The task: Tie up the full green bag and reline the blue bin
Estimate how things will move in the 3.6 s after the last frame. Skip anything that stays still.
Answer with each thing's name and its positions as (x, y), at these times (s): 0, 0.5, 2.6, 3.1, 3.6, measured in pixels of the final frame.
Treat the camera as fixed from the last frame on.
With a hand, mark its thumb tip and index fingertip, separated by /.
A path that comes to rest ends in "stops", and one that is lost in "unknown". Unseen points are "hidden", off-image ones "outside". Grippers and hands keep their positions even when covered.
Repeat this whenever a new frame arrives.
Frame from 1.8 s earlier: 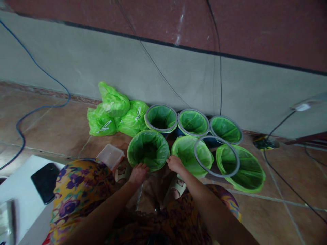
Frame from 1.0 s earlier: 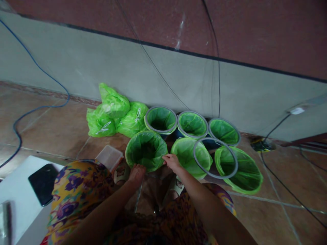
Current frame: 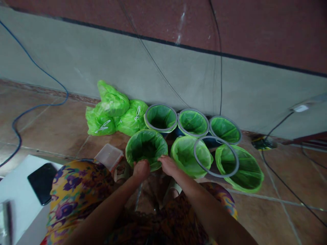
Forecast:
left hand: (146, 165)/(148, 166) (146, 173)/(149, 172) (132, 169)/(134, 171) (138, 170)/(144, 164) (136, 170)/(138, 171)
right hand: (163, 165)/(158, 163) (161, 167)/(158, 168) (154, 176)/(149, 172) (160, 161)/(155, 160) (159, 156)/(157, 158)

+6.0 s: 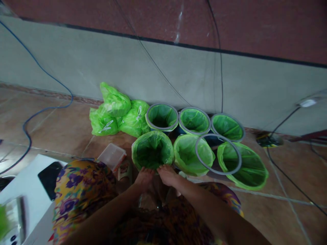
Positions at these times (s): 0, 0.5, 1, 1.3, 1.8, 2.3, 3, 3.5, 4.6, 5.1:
bin lined with green bag: (153, 151) (153, 156) (153, 156) (152, 155) (146, 155) (148, 156) (143, 153) (142, 152) (145, 150) (145, 150)
left hand: (151, 177)/(154, 175) (138, 170)/(145, 165) (152, 180)/(154, 181) (137, 169)/(139, 171) (138, 177)/(141, 178) (136, 176)/(140, 175) (136, 173)/(139, 175) (142, 174)/(143, 175) (137, 169)/(139, 172) (147, 167)/(150, 163)

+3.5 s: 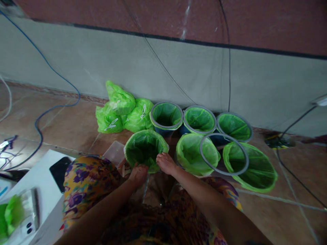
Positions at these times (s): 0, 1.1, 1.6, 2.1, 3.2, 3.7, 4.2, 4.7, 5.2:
grey plastic bin ring: (224, 154) (224, 154) (224, 154) (224, 154) (225, 154) (209, 135) (143, 141) (152, 139) (153, 140)
left hand: (145, 172)/(147, 172) (141, 167)/(143, 169) (150, 165)/(153, 161) (145, 167)/(146, 168) (148, 170)/(154, 163) (133, 145)/(133, 141) (128, 124)/(130, 127) (135, 131)/(134, 135) (138, 128)/(136, 130)

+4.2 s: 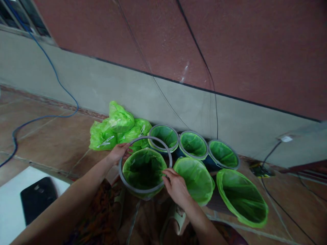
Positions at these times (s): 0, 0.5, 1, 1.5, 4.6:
grey plastic bin ring: (146, 164) (153, 162) (154, 162) (147, 168) (146, 171)
left hand: (131, 144)/(132, 147) (136, 152)/(133, 155) (139, 149)/(136, 150) (134, 151)/(132, 154) (132, 161)/(131, 160)
right hand: (165, 178)/(161, 174) (171, 172)/(169, 159) (176, 167)/(180, 154) (170, 169)/(169, 165) (168, 171)/(166, 162)

